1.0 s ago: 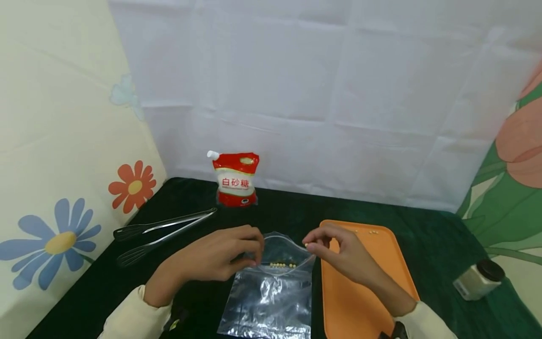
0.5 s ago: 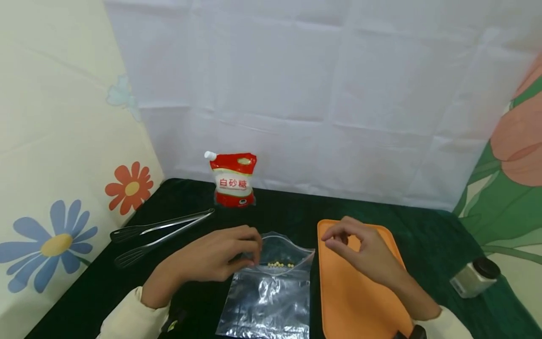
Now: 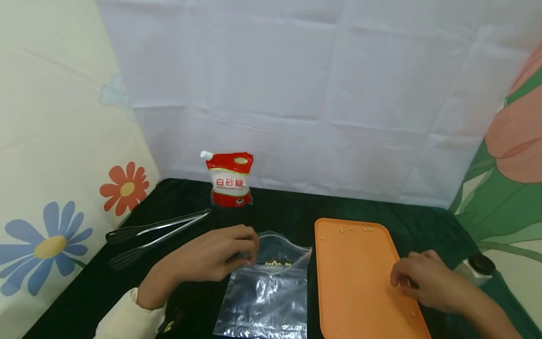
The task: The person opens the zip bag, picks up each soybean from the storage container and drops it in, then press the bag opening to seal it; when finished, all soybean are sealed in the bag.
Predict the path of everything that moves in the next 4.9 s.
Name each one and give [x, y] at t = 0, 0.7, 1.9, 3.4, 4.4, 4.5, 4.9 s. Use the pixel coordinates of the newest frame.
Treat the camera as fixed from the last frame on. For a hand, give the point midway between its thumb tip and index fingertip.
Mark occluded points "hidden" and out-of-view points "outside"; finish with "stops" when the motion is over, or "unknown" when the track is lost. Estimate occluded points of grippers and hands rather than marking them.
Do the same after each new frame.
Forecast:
soybean: [412, 314] hidden [298, 246] hidden hidden hidden hidden
soybean: [372, 230] [372, 230] [372, 230] [371, 228] [314, 229] [308, 234] [295, 242]
right hand: [374, 287] [389, 306] [286, 243] [353, 228] [301, 229] [295, 234] [284, 238]

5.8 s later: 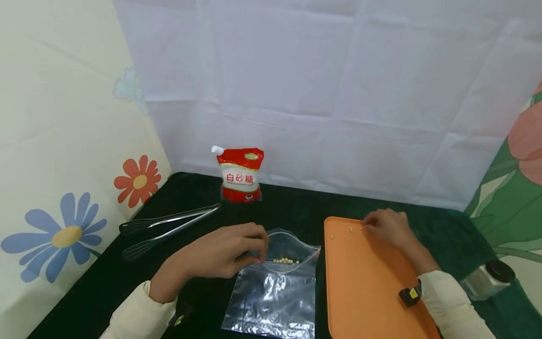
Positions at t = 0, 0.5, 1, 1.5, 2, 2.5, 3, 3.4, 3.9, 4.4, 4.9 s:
soybean: [362, 229] [359, 231] [362, 236] [361, 236] [338, 218] [309, 240] hidden hidden hidden hidden hidden
soybean: [331, 236] [331, 236] [331, 236] [331, 236] [331, 236] [331, 236] [331, 236] [332, 237] [325, 227] [304, 242] hidden
right hand: [345, 224] [343, 226] [343, 231] [342, 233] [322, 220] [294, 236] [314, 224] [314, 236] [306, 228] [291, 239] [305, 225]

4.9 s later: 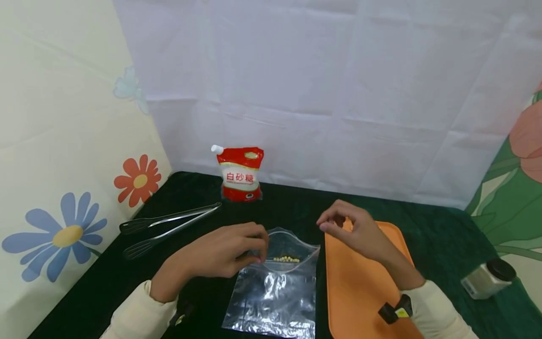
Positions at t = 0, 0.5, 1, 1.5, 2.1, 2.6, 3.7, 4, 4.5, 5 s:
soybean: [352, 229] [352, 229] [351, 230] [340, 215] [314, 234] hidden hidden hidden hidden hidden
soybean: [351, 226] [351, 226] [351, 226] [351, 226] hidden hidden [347, 224] [329, 217] [309, 237] hidden
right hand: [305, 224] [339, 218] [334, 227] [323, 217] [300, 232] [308, 225] [327, 221] [314, 217] [295, 235] [328, 208]

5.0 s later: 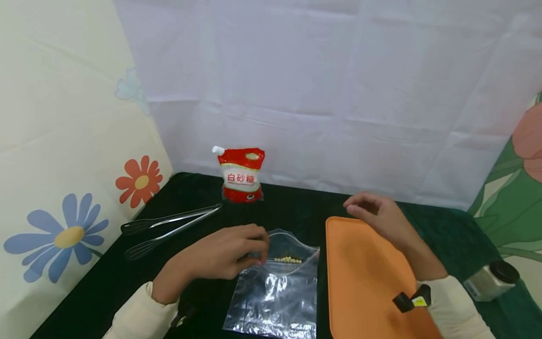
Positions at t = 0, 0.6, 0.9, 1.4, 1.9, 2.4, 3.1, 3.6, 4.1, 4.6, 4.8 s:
soybean: [378, 229] [378, 229] [377, 229] [360, 217] [321, 233] [308, 244] hidden hidden hidden hidden hidden
soybean: [382, 229] [382, 229] [382, 229] [382, 229] [382, 229] [382, 229] [381, 228] [381, 228] [368, 221] [327, 226] [314, 237]
right hand: [329, 209] [358, 225] [358, 226] [342, 216] [307, 231] [295, 237] [349, 215] [361, 225] [349, 219] [313, 226] [301, 234]

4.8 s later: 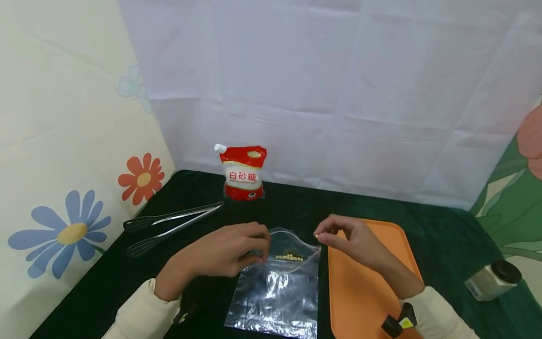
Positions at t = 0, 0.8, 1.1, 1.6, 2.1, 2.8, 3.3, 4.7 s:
left hand: [245, 261] [245, 261] [246, 258] [245, 236] [242, 227] [243, 233] [243, 236] [236, 236]
right hand: [303, 233] [292, 241] [290, 251] [295, 238] [298, 232] [262, 231] [249, 235] [291, 229]

